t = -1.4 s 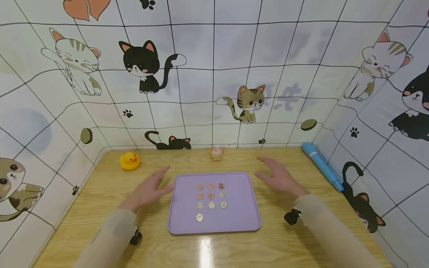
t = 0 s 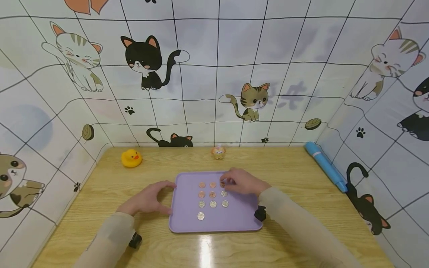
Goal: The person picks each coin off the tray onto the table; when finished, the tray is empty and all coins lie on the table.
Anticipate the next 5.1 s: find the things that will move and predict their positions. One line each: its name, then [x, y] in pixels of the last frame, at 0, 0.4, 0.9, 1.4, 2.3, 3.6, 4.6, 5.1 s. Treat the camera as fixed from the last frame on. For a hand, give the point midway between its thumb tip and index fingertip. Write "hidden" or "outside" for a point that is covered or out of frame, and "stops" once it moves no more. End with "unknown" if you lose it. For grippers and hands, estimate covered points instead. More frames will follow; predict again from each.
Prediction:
dark copper coin: [223, 185] [224, 185] [226, 186] [226, 186] [237, 183] [263, 181] [262, 179] hidden
right hand: [225, 186] [225, 187] [229, 188] [229, 187] [239, 183] [265, 180] [263, 177] [245, 177]

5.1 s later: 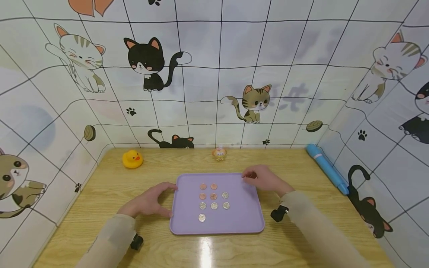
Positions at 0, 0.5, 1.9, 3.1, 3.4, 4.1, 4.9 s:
copper coin: [214, 187] [214, 187] [214, 186] [217, 184] [219, 185] [228, 183] [258, 177]
right hand: [246, 179] [228, 184] [215, 187] [219, 185] [221, 186] [229, 183] [259, 177]

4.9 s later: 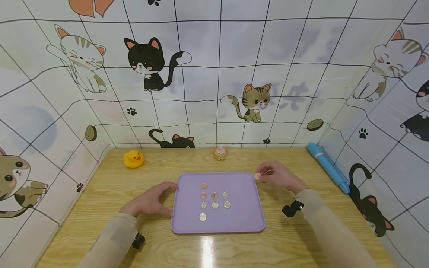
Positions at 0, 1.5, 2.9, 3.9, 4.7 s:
copper coin: [258, 176] [271, 179] hidden [271, 180] [271, 180]
right hand: [260, 176] [274, 179] [251, 177] [215, 183] [205, 187]

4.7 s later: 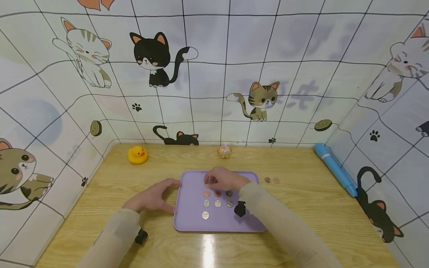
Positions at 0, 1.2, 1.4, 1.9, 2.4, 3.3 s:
copper coin: [207, 184] [210, 186] [210, 186] [210, 186] [212, 182] [237, 180]
right hand: [208, 186] [213, 187] [213, 188] [213, 187] [215, 183] [238, 180]

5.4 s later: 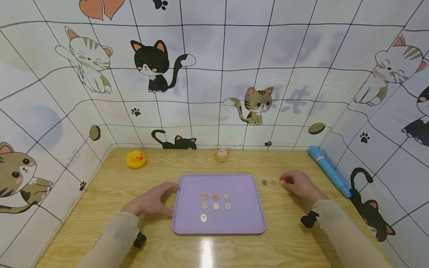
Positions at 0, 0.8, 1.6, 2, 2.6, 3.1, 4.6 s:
right hand: [283, 182] [283, 183] [283, 184] [279, 179] [250, 184] [233, 194] [230, 197]

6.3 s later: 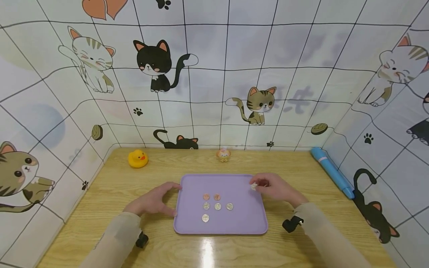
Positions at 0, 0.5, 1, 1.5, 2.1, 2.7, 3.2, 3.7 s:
silver coin: [254, 186] [267, 188] [270, 194] [271, 194] [269, 194] [268, 191] [268, 191] hidden
right hand: [256, 187] [268, 188] [271, 194] [271, 195] [271, 195] [271, 191] [271, 191] [269, 188]

